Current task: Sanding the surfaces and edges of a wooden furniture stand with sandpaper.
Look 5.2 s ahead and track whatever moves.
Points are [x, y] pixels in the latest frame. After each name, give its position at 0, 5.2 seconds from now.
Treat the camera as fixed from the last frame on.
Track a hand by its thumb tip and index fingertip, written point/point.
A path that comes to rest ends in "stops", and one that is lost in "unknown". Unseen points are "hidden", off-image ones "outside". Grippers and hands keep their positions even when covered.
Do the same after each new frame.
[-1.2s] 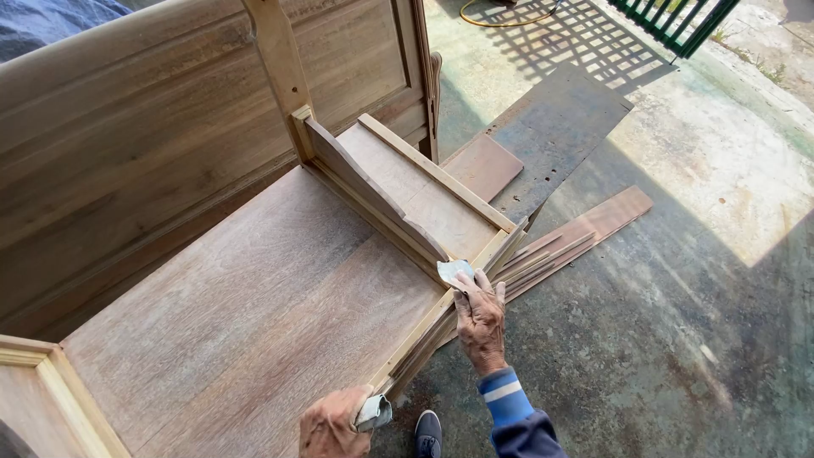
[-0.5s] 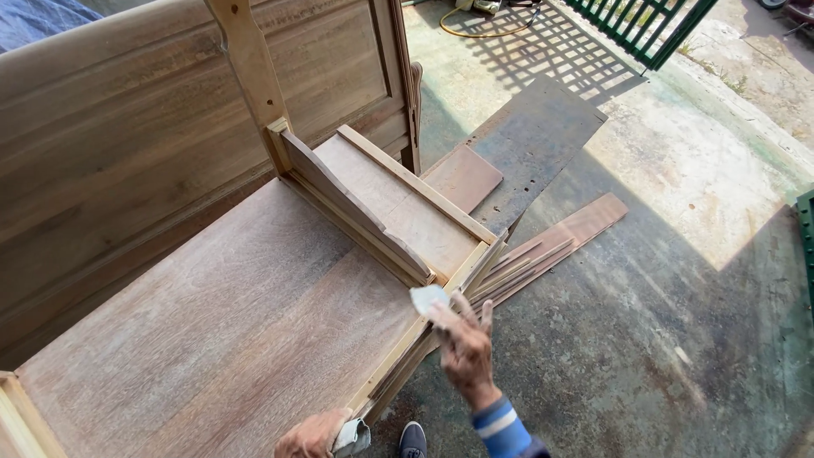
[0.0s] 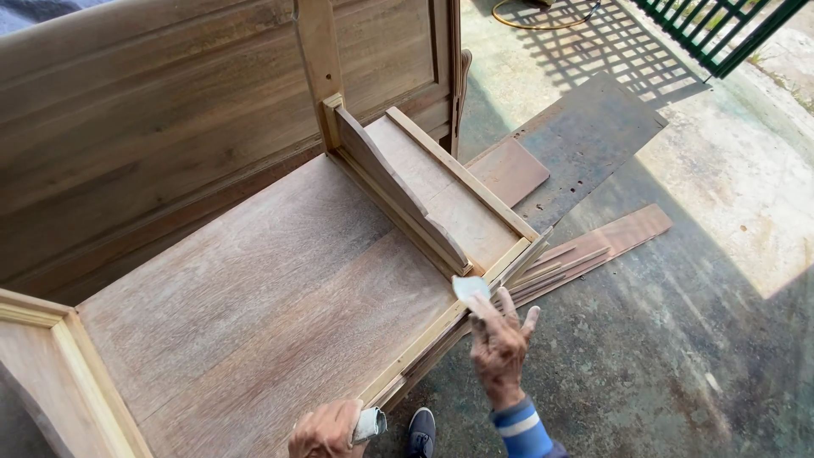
folded gray sandpaper sheet: [471, 290] [545, 219]
right hand: [456, 330]/[453, 315] [538, 245]/[535, 232]

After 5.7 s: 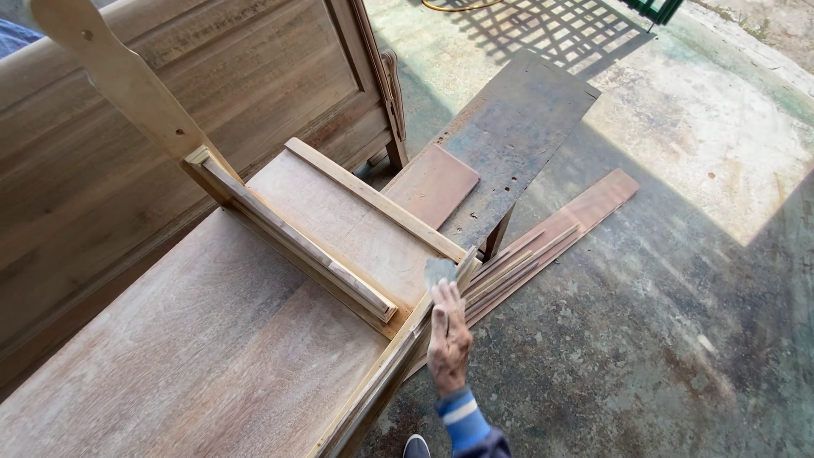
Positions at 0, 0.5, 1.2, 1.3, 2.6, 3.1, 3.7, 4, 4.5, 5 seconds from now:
folded gray sandpaper sheet: [440, 274] [395, 316] [314, 421] [356, 364] [304, 434] [310, 427] [389, 331] [343, 378] [404, 306] [475, 244]
right hand: [440, 306]/[434, 286] [394, 357]/[397, 333] outside/[314, 436] [350, 419]/[343, 403] outside outside [392, 383]/[375, 368] [365, 416]/[346, 398] [418, 345]/[402, 329] [482, 273]/[473, 258]

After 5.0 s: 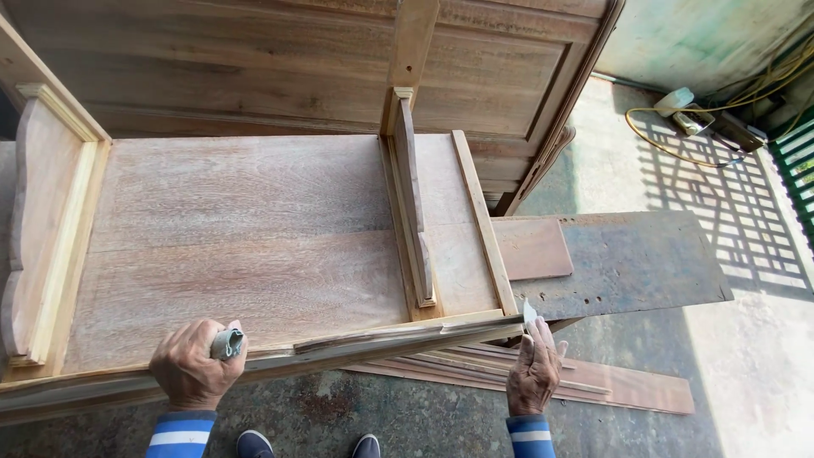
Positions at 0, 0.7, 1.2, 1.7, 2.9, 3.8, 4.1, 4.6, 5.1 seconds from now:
folded gray sandpaper sheet: [529, 313] [496, 295] [522, 296] [451, 315] [235, 321] [170, 338] [275, 326] [209, 341] [282, 317]
rolled gray sandpaper: [228, 343] [219, 346] [216, 344] [234, 338] [103, 381] [100, 378] [103, 382] [101, 376] [103, 375]
left hand: [240, 326]/[223, 341] [231, 329]/[215, 341] [229, 328]/[214, 342] [244, 317]/[225, 338] [138, 380]/[82, 378] [132, 387]/[81, 376] [137, 385]/[84, 376] [133, 386]/[87, 374] [134, 384]/[91, 367]
right hand: [516, 337]/[518, 321] [486, 324]/[484, 309] [534, 308]/[525, 299] [472, 327]/[457, 318] [224, 362]/[219, 340] [185, 375]/[179, 357] [263, 362]/[269, 341] [207, 381]/[204, 359] [273, 356]/[280, 336]

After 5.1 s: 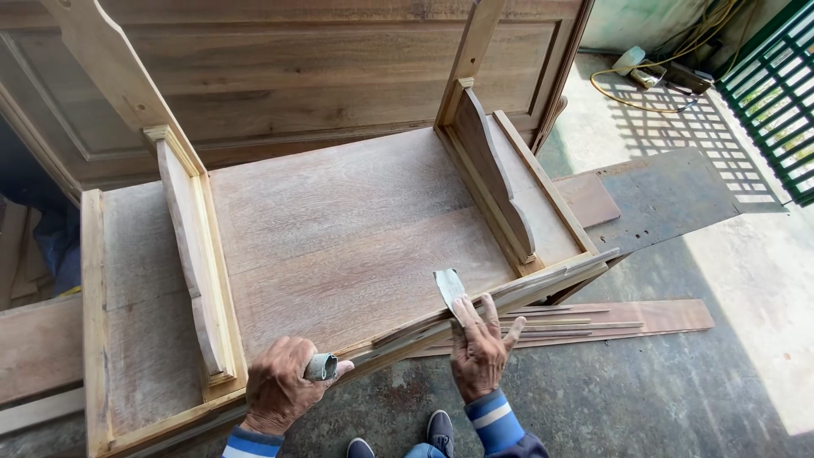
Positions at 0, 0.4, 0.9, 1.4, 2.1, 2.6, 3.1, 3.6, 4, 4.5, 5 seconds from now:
folded gray sandpaper sheet: [450, 288] [440, 297] [362, 327] [416, 302] [463, 288] [452, 299] [449, 310] [415, 323] [391, 333] [434, 319] [406, 330]
rolled gray sandpaper: [322, 368] [319, 375] [323, 370] [324, 371] [325, 370] [325, 362] [324, 355] stops
left hand: [349, 369]/[308, 364] [346, 372]/[308, 368] [351, 372]/[307, 372] [350, 369]/[307, 370] [354, 368]/[309, 370] [347, 344]/[313, 361] [317, 331]/[312, 361] stops
right hand: [453, 321]/[454, 303] [437, 332]/[442, 312] [380, 363]/[374, 343] [429, 333]/[427, 318] [487, 314]/[488, 291] [461, 292]/[458, 267] [443, 320]/[454, 316] [412, 329]/[416, 329] [393, 341]/[401, 341] [426, 330]/[437, 326] [397, 339]/[401, 342]

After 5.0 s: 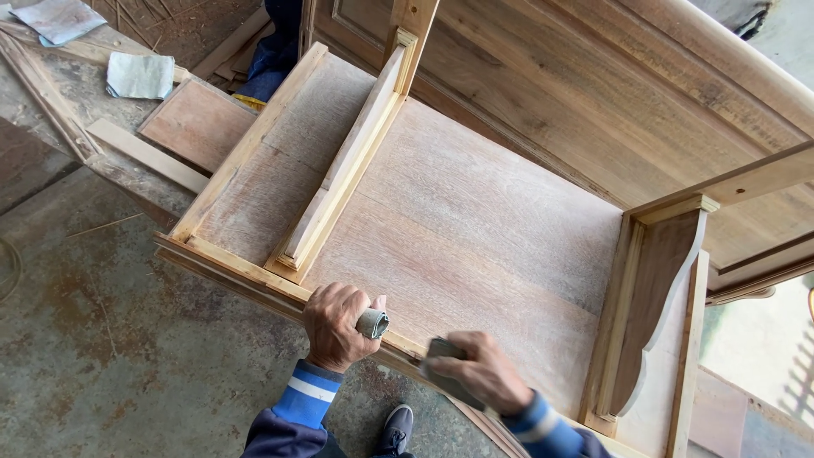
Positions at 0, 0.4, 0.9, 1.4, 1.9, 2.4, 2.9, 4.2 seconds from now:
folded gray sandpaper sheet: [446, 364] [500, 386] [525, 400] [514, 398] [491, 382] [457, 385] [452, 378] [478, 388]
right hand: [433, 364]/[432, 367] [486, 384]/[483, 384] [513, 405]/[517, 405] [503, 400]/[506, 401] [483, 385]/[477, 381] [455, 383]/[460, 373] [453, 373]/[461, 376] [473, 387]/[483, 382]

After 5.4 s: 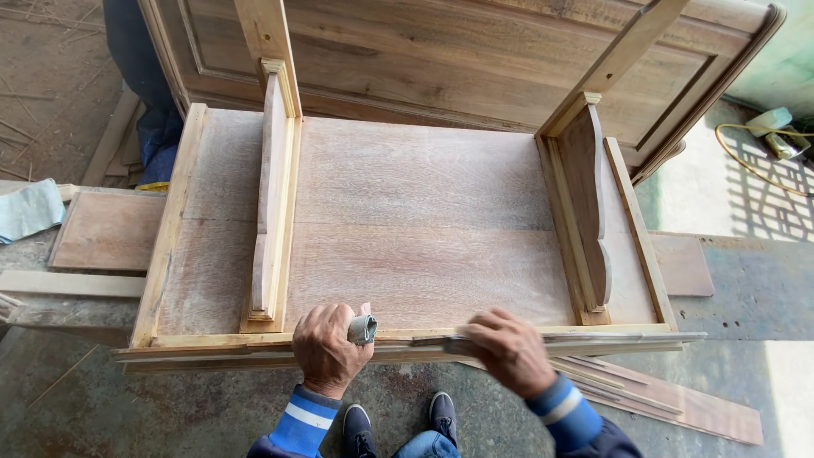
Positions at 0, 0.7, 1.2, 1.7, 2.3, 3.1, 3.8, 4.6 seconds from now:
folded gray sandpaper sheet: [462, 343] [482, 342] [493, 336] [474, 336] [418, 336] [482, 330] [466, 330] [422, 342]
right hand: [462, 346]/[459, 332] [476, 345]/[483, 339] [484, 337]/[497, 336] [464, 337]/[482, 339] [412, 335]/[435, 335] [471, 334]/[488, 333] [466, 330]/[474, 328] [418, 340]/[437, 334]

